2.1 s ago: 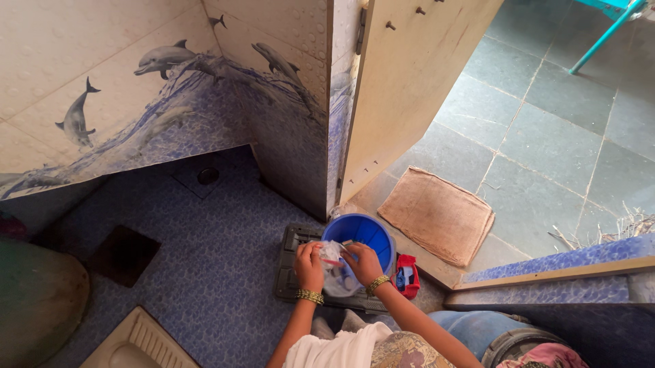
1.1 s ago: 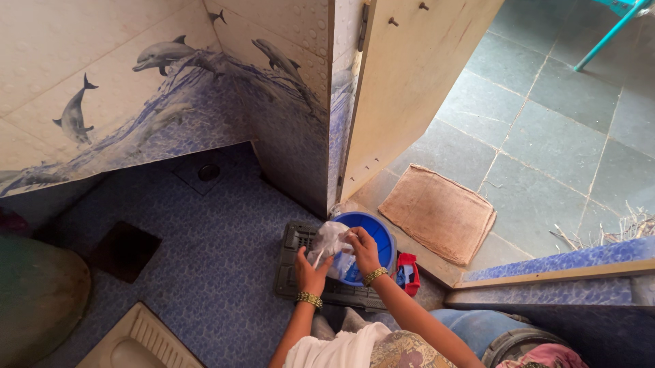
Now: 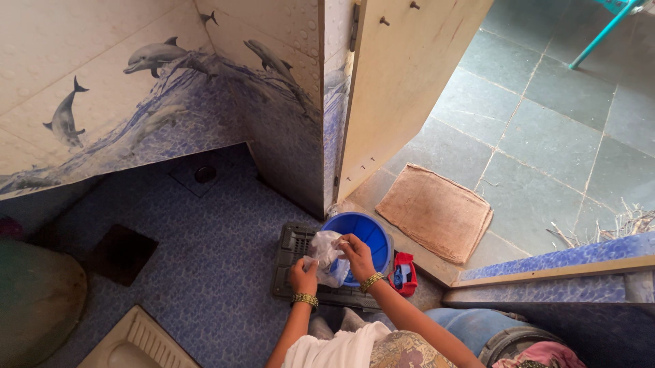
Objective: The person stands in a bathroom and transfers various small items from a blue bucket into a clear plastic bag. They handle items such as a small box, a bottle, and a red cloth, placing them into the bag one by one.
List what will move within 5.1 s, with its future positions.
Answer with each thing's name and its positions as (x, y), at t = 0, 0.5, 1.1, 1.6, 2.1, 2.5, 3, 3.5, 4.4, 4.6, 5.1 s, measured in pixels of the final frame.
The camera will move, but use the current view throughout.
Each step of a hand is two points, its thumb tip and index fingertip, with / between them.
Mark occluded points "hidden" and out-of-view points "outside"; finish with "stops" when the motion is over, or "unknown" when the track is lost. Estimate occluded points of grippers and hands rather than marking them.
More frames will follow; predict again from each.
clear plastic bag: (329, 258) (330, 256) (329, 260) (326, 263) (303, 254) (297, 257) (291, 251) (294, 244) (300, 245) stops
pink toothbrush: hidden (313, 264) (306, 269) (304, 263) (284, 262) (279, 257) (277, 253) (283, 245) (290, 248) (289, 248) (290, 253)
left hand: (317, 259)/(308, 259) (322, 266)/(302, 259) (311, 265)/(309, 262) (303, 260)/(306, 261) (282, 262)/(286, 256) (277, 262)/(280, 259) (276, 261)/(276, 256) (281, 256)/(281, 251) (288, 258)/(288, 253) stops
right hand: (342, 243)/(338, 244) (346, 241)/(341, 242) (349, 243)/(345, 244) (351, 247)/(350, 249) (352, 244)/(348, 248) (355, 244)/(353, 245) (357, 244)/(357, 244) (358, 251)/(358, 244) (356, 252)/(351, 246) (354, 249)/(351, 246) (348, 247)/(344, 244)

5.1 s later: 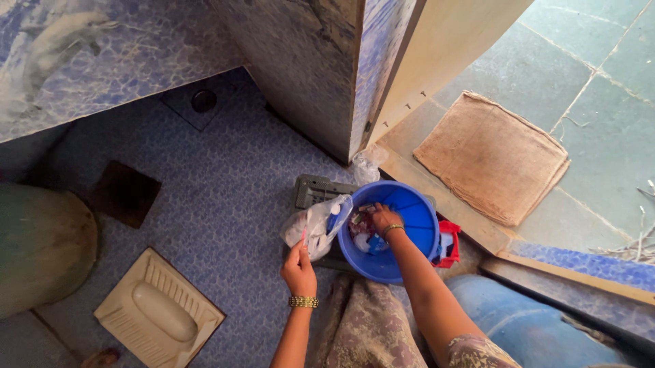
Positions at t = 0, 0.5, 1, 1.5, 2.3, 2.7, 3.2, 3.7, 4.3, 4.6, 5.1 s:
clear plastic bag: (316, 226) (317, 226) (317, 227) (312, 224) (313, 229) (317, 231) (322, 246) (322, 248) (325, 251) (329, 251) (333, 244)
small cardboard box: (366, 210) (366, 209) (368, 210) (369, 209) (370, 219) (375, 230) (382, 233) (386, 238) (391, 240) (384, 256) (357, 281)
left hand: (303, 246)/(303, 239) (304, 247)/(304, 240) (303, 248)/(303, 240) (298, 246)/(298, 238) (297, 244)/(297, 235) (301, 244)/(301, 235) (307, 250)/(306, 241) (308, 250)/(308, 245) (313, 249)/(313, 241) (315, 245)/(314, 239) (319, 243)/(318, 235)
right hand: (374, 216)/(370, 210) (371, 225)/(370, 216) (376, 215)/(374, 208) (377, 218)/(377, 214) (381, 221)/(373, 215) (381, 220)/(386, 208) (388, 224)/(393, 209) (392, 232)/(404, 227) (402, 223)/(410, 206) (397, 231)/(399, 221) (390, 257)/(371, 252)

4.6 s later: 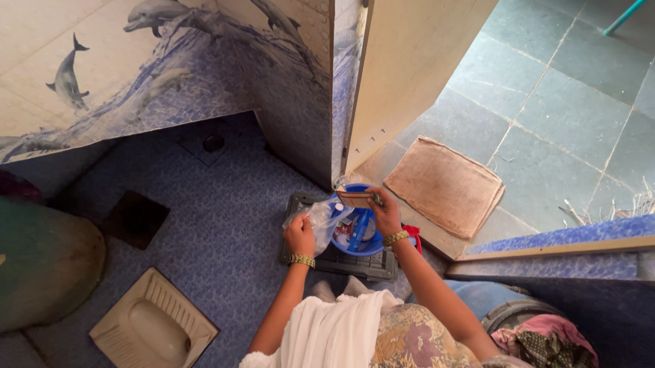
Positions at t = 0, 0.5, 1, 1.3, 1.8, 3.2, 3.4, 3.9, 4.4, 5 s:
clear plastic bag: (318, 223) (321, 217) (331, 216) (324, 219) (333, 218) (333, 226) (329, 229) (326, 232) (328, 223) (333, 221)
small cardboard box: (357, 199) (340, 208) (332, 217) (335, 222) (325, 218) hidden (336, 230) (335, 230) (329, 228) (329, 224)
left hand: (308, 217)/(307, 215) (311, 215)/(310, 211) (325, 216)/(325, 212) (326, 218)/(326, 213) (338, 220)/(338, 215) (335, 225)/(335, 220) (332, 226)/(332, 220) (329, 226)/(330, 220) (321, 222)/(316, 217) (316, 224)/(305, 219)
right hand: (367, 199)/(368, 191) (363, 214)/(349, 208) (348, 230)/(336, 222) (338, 221)/(334, 218) (336, 235)/(333, 230) (342, 228)/(343, 223) (344, 221)/(348, 214) (346, 218)/(346, 214) (337, 209)/(339, 206) (346, 202)/(346, 202)

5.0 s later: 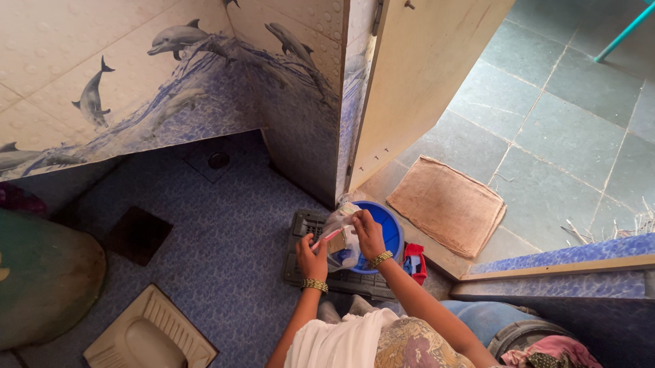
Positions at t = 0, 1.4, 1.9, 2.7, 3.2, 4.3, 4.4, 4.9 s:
clear plastic bag: (340, 237) (339, 242) (341, 240) (344, 245) (326, 246) (320, 237) stops
small cardboard box: (336, 240) (332, 239) (334, 238) (334, 249) (331, 245) (322, 233) stops
pink toothbrush: (325, 240) (329, 244) (331, 247) (345, 259) (354, 267) (337, 225) (336, 223) (333, 220)
left hand: (323, 240)/(312, 235) (317, 238)/(315, 237) (325, 238)/(319, 239) (327, 226)/(328, 227) (319, 223)/(319, 221) (305, 214)/(306, 212) stops
right hand: (354, 218)/(353, 218) (356, 217)/(357, 217) (356, 216)/(357, 216) (354, 221)/(356, 217) (343, 240)/(338, 239) (347, 231)/(347, 228) (350, 228)/(348, 224) (347, 223)/(345, 217)

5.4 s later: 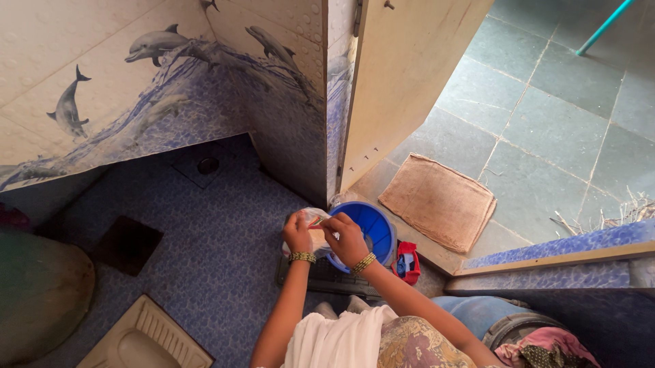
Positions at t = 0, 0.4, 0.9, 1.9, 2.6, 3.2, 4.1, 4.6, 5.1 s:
clear plastic bag: (311, 231) (330, 230) (338, 241) (331, 237) (340, 233) (310, 231) (308, 227) (340, 235) (324, 239)
left hand: (301, 211)/(304, 211) (313, 212)/(316, 210) (333, 215)/(337, 216) (340, 215)/(342, 216) (325, 211)/(327, 210) (329, 216)/(330, 215) (328, 214)/(330, 212) (315, 214)/(318, 212) (302, 221)/(303, 220)
right hand: (326, 231)/(322, 225) (325, 239)/(321, 234) (333, 233)/(332, 231) (332, 232)/(332, 230) (331, 229)/(330, 227) (326, 239)/(324, 235) (325, 227)/(326, 226) (324, 232)/(321, 228) (342, 222)/(337, 217)

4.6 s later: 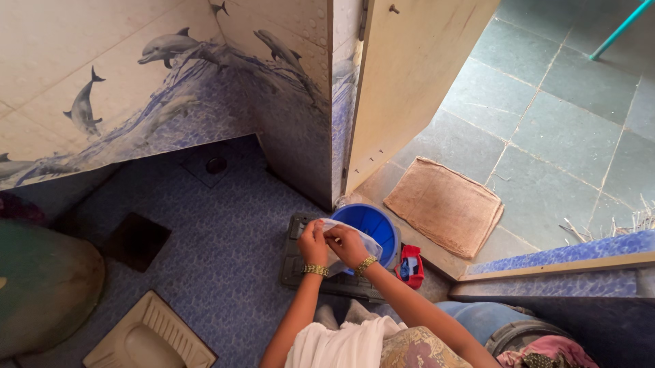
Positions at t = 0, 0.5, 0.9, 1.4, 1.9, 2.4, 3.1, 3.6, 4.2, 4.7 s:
clear plastic bag: (343, 243) (327, 247) (324, 246) (320, 247) (314, 250) stops
small cardboard box: hidden (325, 244) (317, 246) (312, 247) (308, 251) (311, 255) stops
left hand: (319, 222)/(321, 220) (305, 228)/(307, 227) (299, 231)/(301, 230) (290, 235)/(292, 234) (289, 242)/(290, 239) (293, 245)/(295, 243) stops
right hand: (327, 240)/(324, 236) (345, 231)/(341, 226) (357, 219)/(354, 216) (360, 234)/(357, 228) (364, 238)/(362, 234) (364, 249)/(362, 244) (365, 251)/(360, 237) (365, 245)/(359, 238) (364, 243)/(359, 235) (359, 242)/(360, 242)

